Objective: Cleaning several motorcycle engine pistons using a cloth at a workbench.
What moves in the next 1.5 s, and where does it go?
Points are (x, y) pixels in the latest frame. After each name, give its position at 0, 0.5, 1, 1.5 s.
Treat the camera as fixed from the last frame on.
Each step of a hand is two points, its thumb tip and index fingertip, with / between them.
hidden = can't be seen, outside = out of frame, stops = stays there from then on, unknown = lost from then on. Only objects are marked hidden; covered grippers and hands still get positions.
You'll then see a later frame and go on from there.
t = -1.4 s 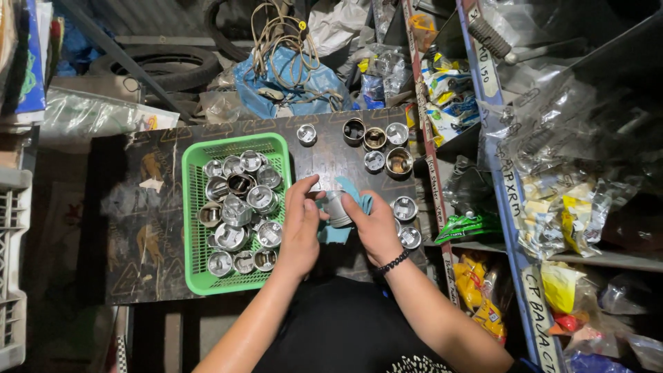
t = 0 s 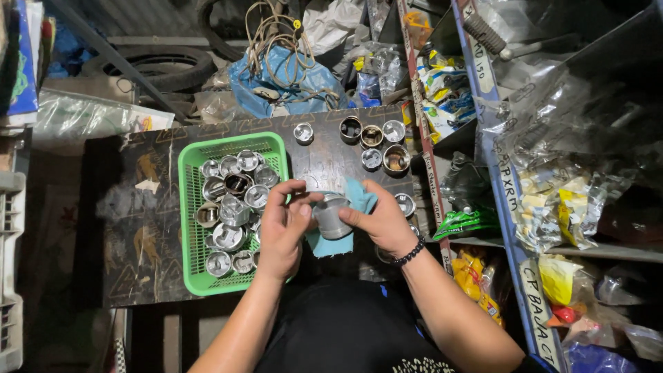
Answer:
silver engine piston: (331, 218) (306, 194) (306, 226) hidden
light blue cloth: (344, 218) (320, 202) (319, 195) (299, 211)
left hand: (305, 209)/(302, 184) (281, 195)/(282, 180) (281, 193)/(290, 190) (279, 182)/(284, 175)
right hand: (334, 213)/(348, 199) (307, 230)/(316, 185) (315, 192)/(305, 223) (306, 229)/(296, 194)

